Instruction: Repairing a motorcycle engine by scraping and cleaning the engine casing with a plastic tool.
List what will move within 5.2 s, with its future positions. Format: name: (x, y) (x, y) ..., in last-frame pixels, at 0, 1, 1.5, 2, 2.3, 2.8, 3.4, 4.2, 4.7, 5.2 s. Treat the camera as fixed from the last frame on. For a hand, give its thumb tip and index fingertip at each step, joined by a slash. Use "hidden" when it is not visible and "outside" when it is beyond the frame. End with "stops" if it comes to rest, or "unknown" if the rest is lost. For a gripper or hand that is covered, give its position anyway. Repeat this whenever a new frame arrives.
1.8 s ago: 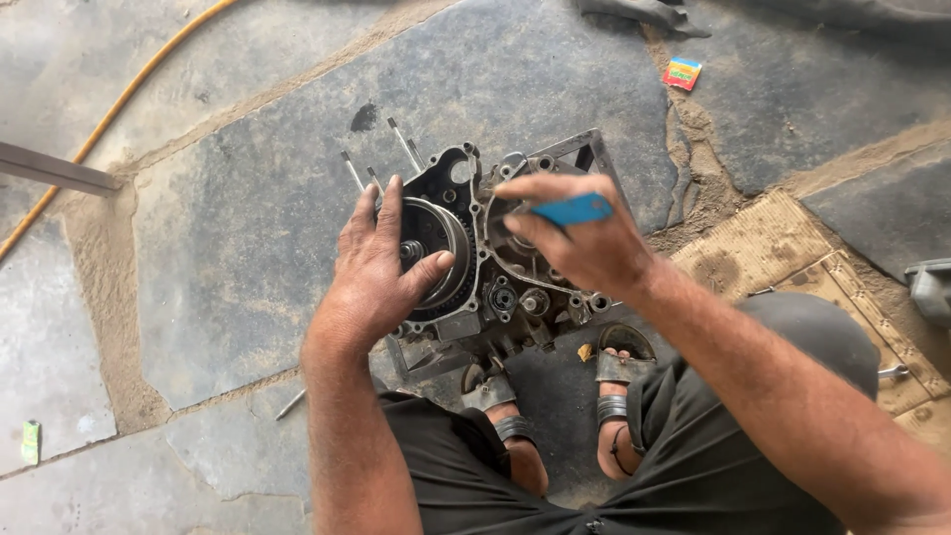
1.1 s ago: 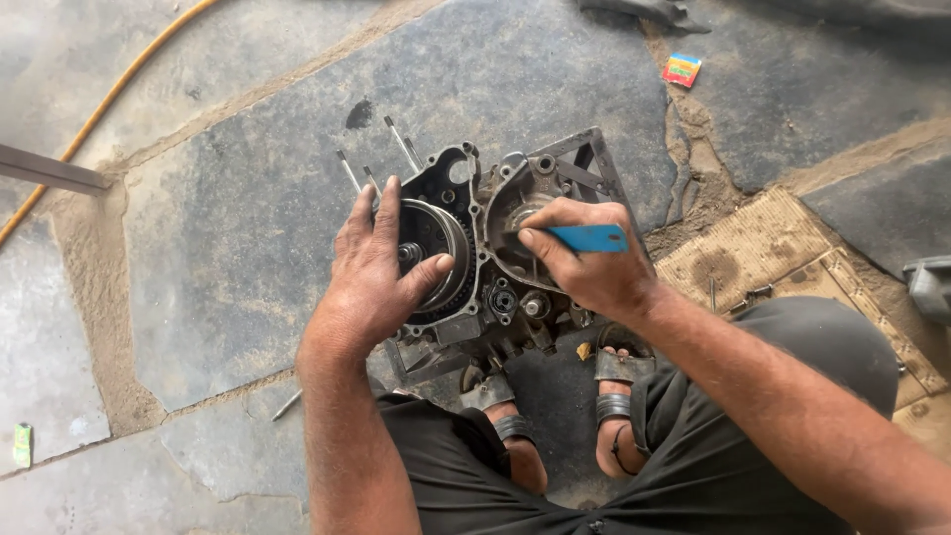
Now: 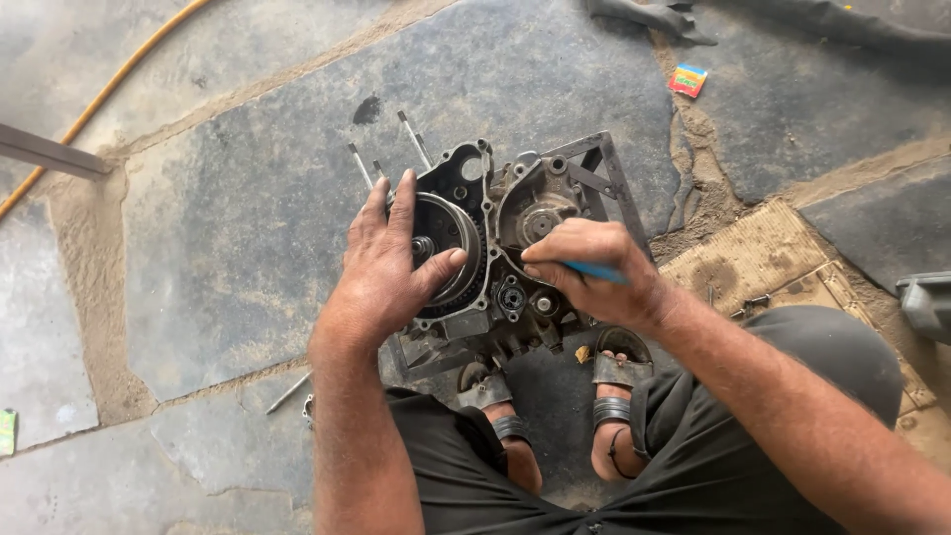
blue flat scraper blade: (582, 269) (584, 225) (523, 220) (512, 206) (522, 221) (518, 217) (546, 169) (508, 138) (542, 77) (529, 92)
right hand: (529, 270)/(530, 256) (529, 227)/(533, 236) (466, 238)/(486, 238) (470, 209)/(486, 220) (471, 216)/(478, 229) (472, 202)/(486, 213) (467, 172)/(500, 165) (464, 161)/(501, 170) (475, 90)/(510, 115) (475, 116)/(506, 141)

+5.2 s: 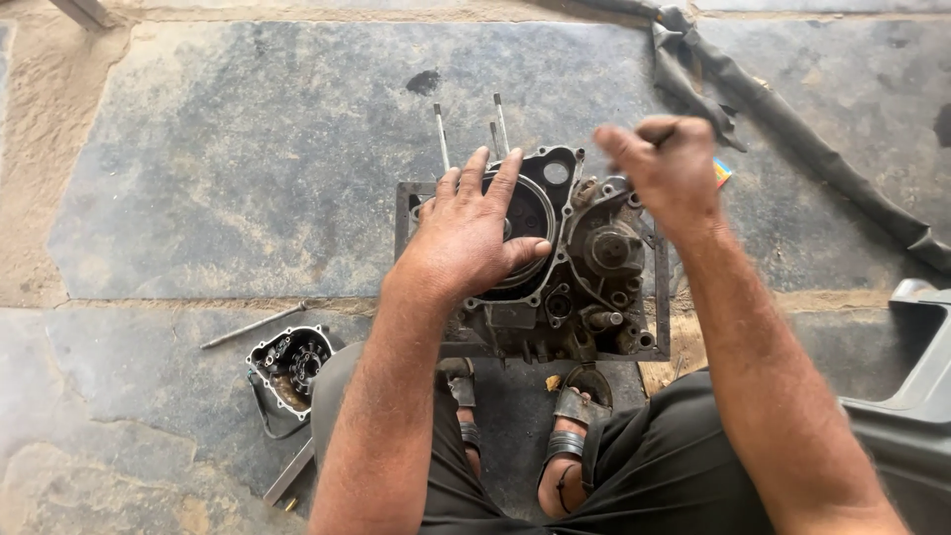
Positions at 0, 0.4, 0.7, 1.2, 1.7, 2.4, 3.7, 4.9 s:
blue flat scraper blade: (661, 138) (684, 143) (631, 173) (650, 151) (613, 160) (658, 144) (816, 163) (728, 154)
motorcycle engine casing with flywheel: (545, 257) (545, 257) (545, 257) (545, 257) (545, 257) (545, 257) (542, 253) (518, 261)
left hand: (548, 254)/(516, 155) (547, 253)/(513, 154) (547, 253)/(513, 153) (547, 251)/(516, 154) (548, 251)/(514, 153) (550, 249)/(517, 151) (614, 255)/(597, 233) (585, 252)/(547, 244)
right hand: (605, 137)/(616, 169) (630, 127)/(635, 156) (583, 165)/(594, 190) (613, 135)/(605, 163) (575, 148)/(581, 183) (613, 129)/(618, 160) (783, 126)/(754, 173) (695, 139)/(705, 180)

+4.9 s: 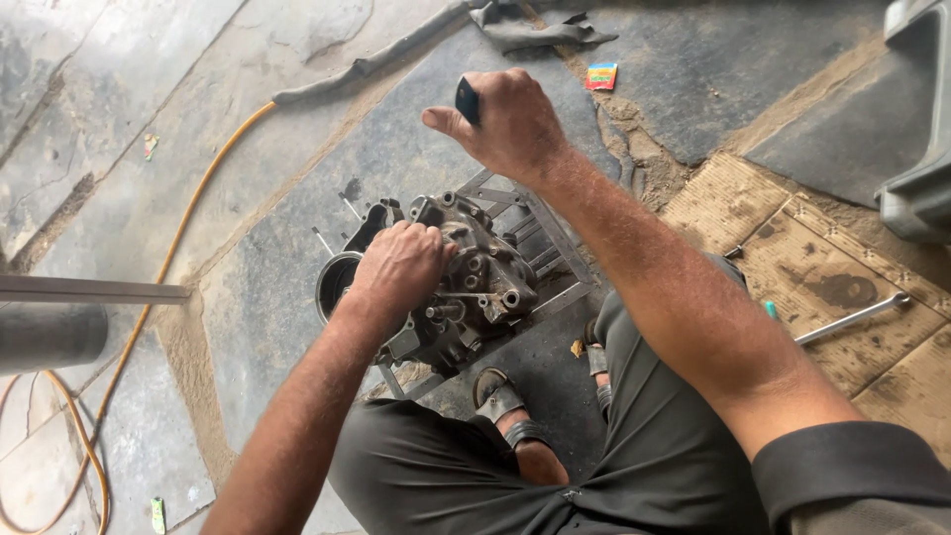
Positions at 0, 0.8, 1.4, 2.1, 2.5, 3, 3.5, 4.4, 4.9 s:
blue flat scraper blade: (468, 101) (476, 110) (479, 93) (432, 138) (363, 164) (328, 213) (329, 245) (324, 207) (316, 215)
motorcycle engine casing with flywheel: (423, 285) (404, 298) (405, 283) (376, 284) (385, 288) (380, 291) (388, 308) (378, 284) (378, 291)
left hand: (454, 247)/(423, 262) (454, 245)/(424, 259) (441, 212)/(417, 236) (317, 280)/(299, 270) (313, 281)/(296, 250) (337, 251)/(322, 224) (343, 259)/(341, 239) (328, 257)/(306, 225) (338, 244)/(329, 232)
right hand: (422, 119)/(479, 129) (429, 126)/(487, 135) (414, 109)/(454, 110) (388, 154)/(410, 165) (325, 179)/(325, 181) (311, 248)/(300, 228) (322, 266)/(319, 247) (368, 162)/(341, 140) (355, 183)/(333, 160)

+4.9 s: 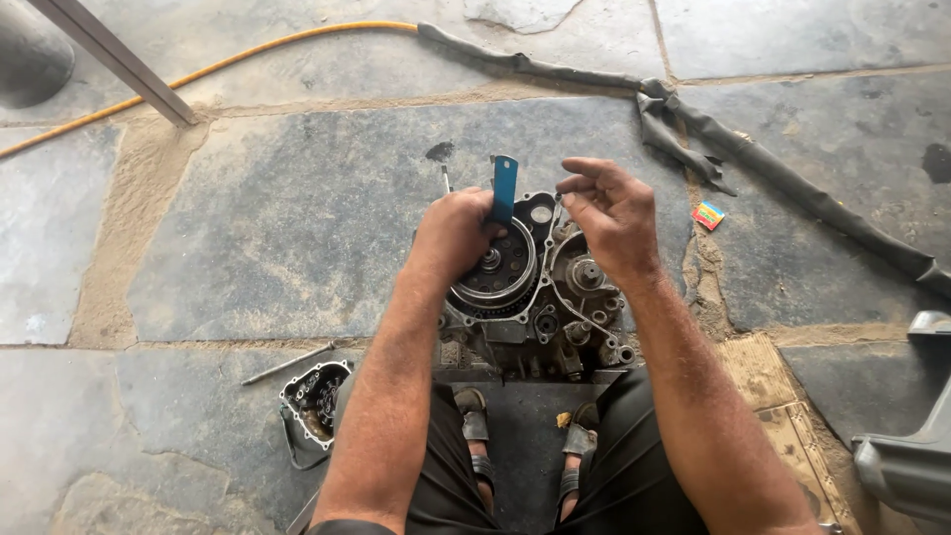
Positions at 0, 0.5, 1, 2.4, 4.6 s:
blue flat scraper blade: (504, 192) (503, 188) (510, 188) (526, 180) hidden
left hand: (500, 226)/(502, 211) (487, 229)/(489, 203) (481, 247)/(487, 217) (497, 222)/(494, 193) unknown
right hand: (575, 195)/(572, 165) (498, 214)/(498, 199) (507, 206)/(511, 200) (526, 202)/(528, 201) (576, 243)/(570, 228)

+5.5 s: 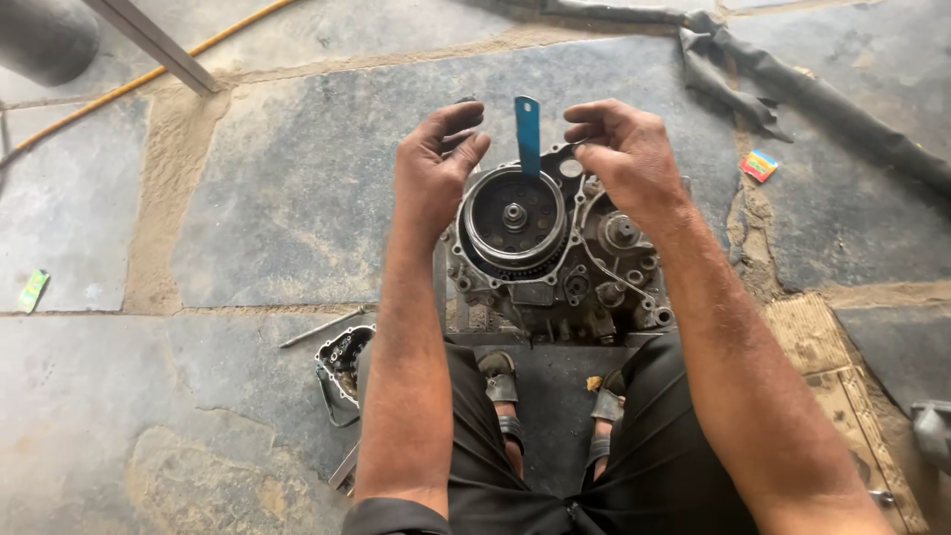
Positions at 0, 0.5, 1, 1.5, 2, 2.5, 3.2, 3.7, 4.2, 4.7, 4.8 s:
blue flat scraper blade: (528, 138) (528, 138) (531, 151) (534, 174) (556, 138) (544, 138) (535, 131) (558, 133) (538, 142) (530, 148) (528, 149)
left hand: (496, 145)/(490, 110) (549, 135)/(540, 80) (531, 184)/(536, 118) (523, 212)/(519, 168) (525, 186)/(505, 112) (563, 132)/(562, 87) (547, 166)/(519, 72) (522, 174)/(501, 122) (569, 154)/(552, 119) (534, 154)/(533, 104) (533, 150)/(526, 112)
right hand: (581, 150)/(572, 116) (588, 149)/(578, 121) (620, 153)/(610, 123) (639, 156)/(634, 124) (642, 160)/(635, 127) (631, 162)/(620, 127) (632, 165)/(624, 131) (636, 168)/(626, 133) stops

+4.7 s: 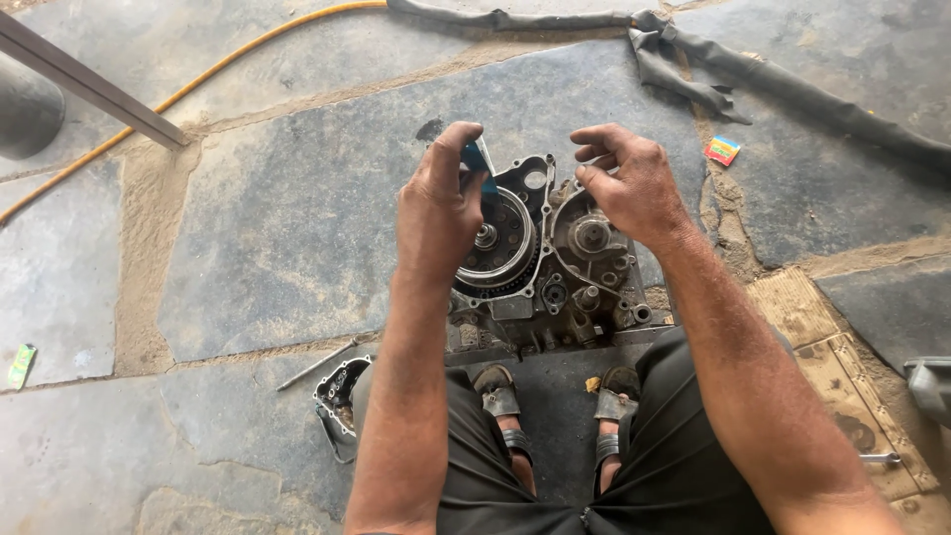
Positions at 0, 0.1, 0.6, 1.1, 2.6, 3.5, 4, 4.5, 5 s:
blue flat scraper blade: (478, 168) (476, 170) (482, 175) (468, 160) (475, 198) (485, 169) (465, 169) (477, 168) (476, 160)
left hand: (484, 173)/(472, 127) (482, 169)/(467, 136) (490, 175)/(469, 152) (482, 170)/(450, 128) (470, 239)/(467, 159) (465, 207)/(443, 129) (451, 154)/(456, 126) (472, 160)/(479, 122) (503, 172)/(465, 155)
right hand: (582, 170)/(576, 139) (581, 169)/(577, 139) (575, 169)/(574, 140) (570, 172)/(570, 141) (576, 176)/(576, 142) (571, 181)/(572, 144) stops

